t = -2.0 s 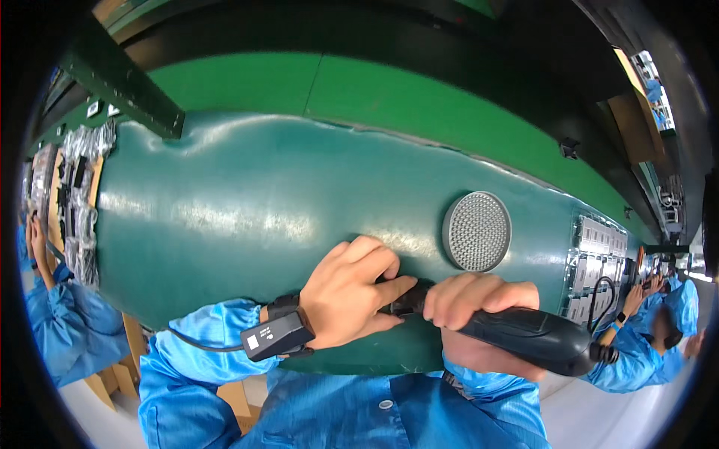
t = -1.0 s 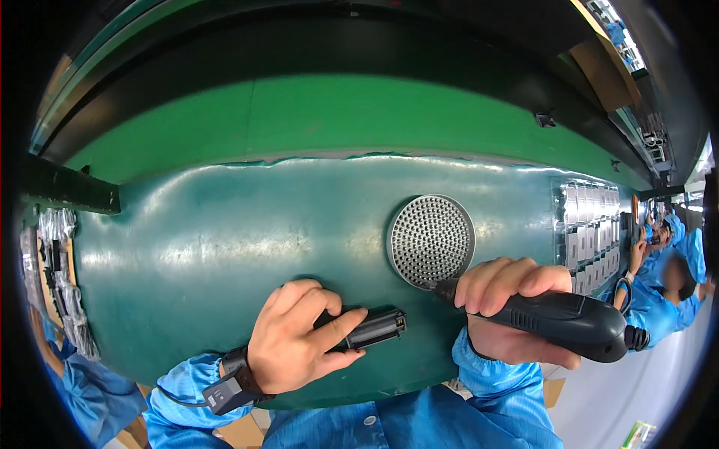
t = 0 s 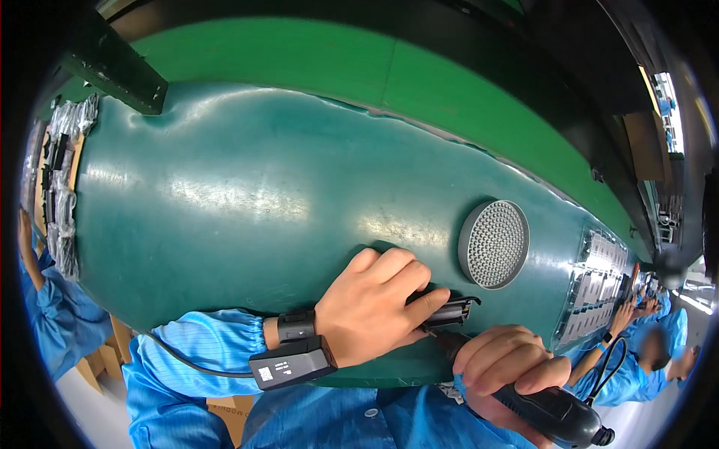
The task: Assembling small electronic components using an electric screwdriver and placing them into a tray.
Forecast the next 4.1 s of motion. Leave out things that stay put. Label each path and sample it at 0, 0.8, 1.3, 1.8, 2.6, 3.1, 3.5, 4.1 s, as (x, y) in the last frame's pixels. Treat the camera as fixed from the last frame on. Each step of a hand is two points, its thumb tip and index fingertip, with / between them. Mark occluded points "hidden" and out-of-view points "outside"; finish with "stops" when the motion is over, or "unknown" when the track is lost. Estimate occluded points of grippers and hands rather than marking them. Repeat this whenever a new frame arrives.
black electric screwdriver: (528, 395) (513, 405) (587, 327) (565, 225) (554, 208) stops
small black device housing: (433, 311) (431, 307) (426, 305) (478, 330) (465, 69) (536, 113) stops
left hand: (412, 337)/(444, 298) (411, 334)/(445, 295) (404, 324)/(437, 284) (380, 284)/(402, 272) (322, 62)/(337, 36) (324, 66)/(333, 42) (333, 68)/(340, 55) (319, 64)/(321, 50)
right hand: outside/(533, 393) outside/(502, 388) (613, 360)/(602, 312) (585, 211)/(577, 207) (567, 193)/(562, 192) (568, 193)/(561, 190) (567, 192)/(560, 191) (571, 197)/(562, 194)

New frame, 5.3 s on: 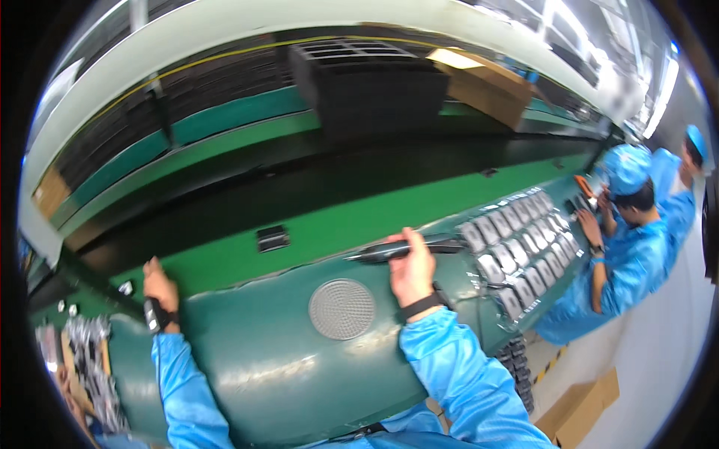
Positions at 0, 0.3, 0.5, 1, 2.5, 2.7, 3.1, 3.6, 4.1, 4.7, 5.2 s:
black electric screwdriver: (407, 249) (420, 247) (440, 260) (414, 311) (359, 378) (358, 379) (366, 389) (408, 315) (400, 316) (396, 313) (371, 374)
small black device housing: (152, 267) (252, 309) (310, 364) (323, 376) (333, 378) (332, 378) (325, 375) (325, 366) (327, 366) (329, 372) (329, 373)
left hand: (156, 278)/(153, 260) (248, 313)/(248, 303) (317, 363)/(317, 356) (322, 379)/(320, 370) stops
right hand: (407, 228)/(402, 231) (446, 223)/(424, 225) (497, 244)/(453, 233) (476, 332)/(406, 289) (395, 420)/(345, 380) (376, 411)/(348, 381) (354, 402)/(351, 388) (466, 340)/(394, 294) (451, 341)/(386, 297) (446, 341)/(382, 295) (403, 410)/(371, 373)

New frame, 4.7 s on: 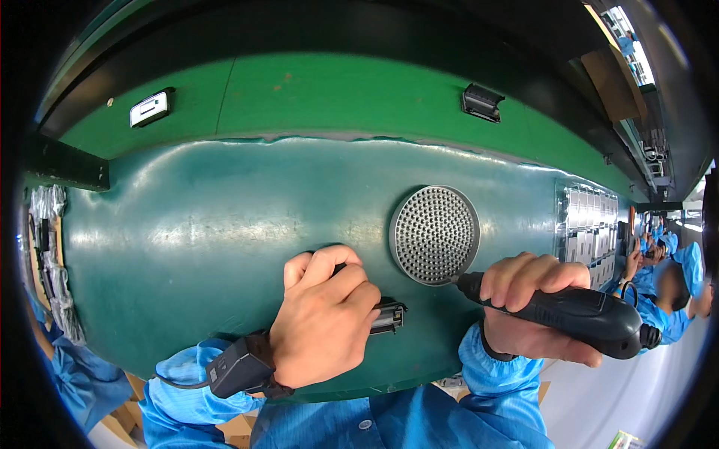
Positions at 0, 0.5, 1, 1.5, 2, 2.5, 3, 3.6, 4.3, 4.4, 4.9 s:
black electric screwdriver: (557, 310) (504, 392) (490, 385) (491, 384) (562, 313) (555, 306) (569, 337) (505, 382) (501, 375) (499, 376) (481, 393)
small black device housing: (382, 318) (379, 319) (381, 319) (383, 318) (382, 318) (381, 318) (400, 316) (403, 315) stops
left hand: (367, 316)/(371, 304) (365, 319)/(369, 307) (366, 319)/(369, 308) (367, 316)/(372, 305) (367, 316)/(372, 305) (386, 349)/(393, 300) (384, 343)/(398, 303) (380, 344)/(399, 306) (386, 340)/(399, 306) (386, 339)/(398, 307) (391, 333)/(401, 304)
right hand: (593, 377)/(555, 278) outside/(524, 406) outside/(492, 396) (474, 439)/(469, 378) (598, 382)/(582, 290) (587, 379)/(565, 276) (608, 397)/(601, 327) (525, 446)/(501, 377) (527, 442)/(500, 368) (525, 443)/(498, 368) (432, 404)/(456, 380)

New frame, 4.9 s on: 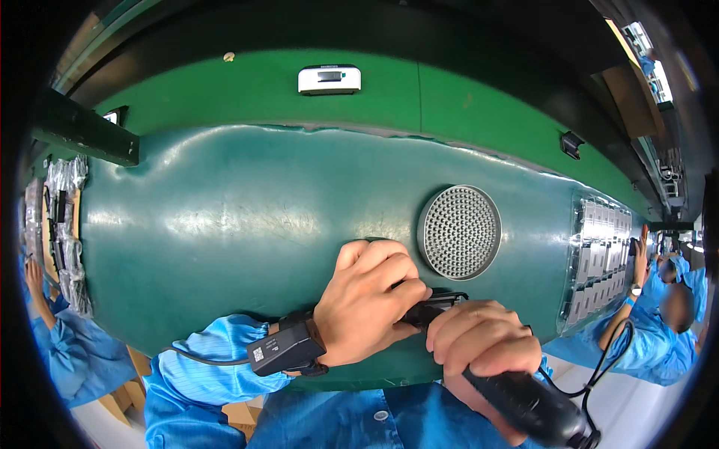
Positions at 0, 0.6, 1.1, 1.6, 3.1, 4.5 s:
black electric screwdriver: (500, 379) (582, 305) (578, 299) (532, 376) (529, 355) (585, 256)
small black device housing: (427, 308) (427, 307) (427, 307) (427, 307) (406, 319) (399, 79)
small black device housing: (115, 117) (115, 117) (115, 117) (115, 117) (115, 117) (388, 321)
left hand: (410, 325)/(424, 296) (403, 334)/(419, 298) (403, 333)/(422, 298) (403, 336)/(424, 298) (401, 325)/(420, 288) (357, 240)/(371, 216)
right hand: (453, 389)/(477, 365) (609, 373)/(591, 273) (604, 368)/(580, 265) (557, 433)/(534, 372) (565, 389)/(509, 344) (622, 294)/(597, 224)

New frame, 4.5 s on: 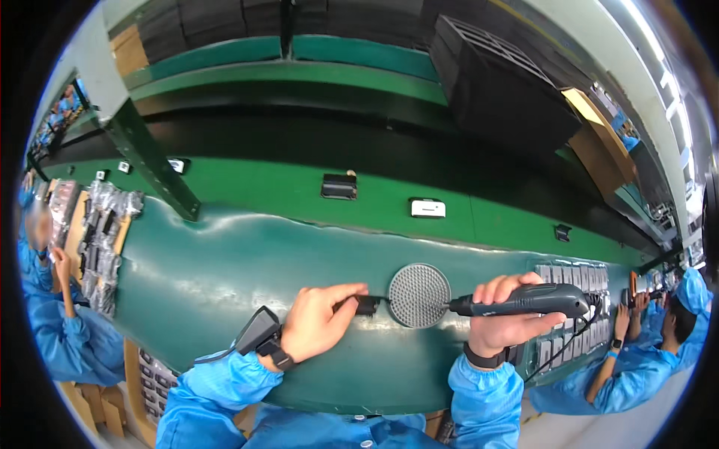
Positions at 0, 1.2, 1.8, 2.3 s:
black electric screwdriver: (522, 301) (499, 324) (495, 323) (472, 353)
small black device housing: (359, 304) (376, 330) (382, 326) (383, 324)
left hand: (353, 298)/(364, 284) (372, 353)/(382, 344) (368, 355)/(384, 325) (374, 355)/(389, 324)
right hand: (566, 323)/(527, 275) (543, 363)/(510, 302) (532, 368)/(497, 300) (508, 389)/(475, 338)

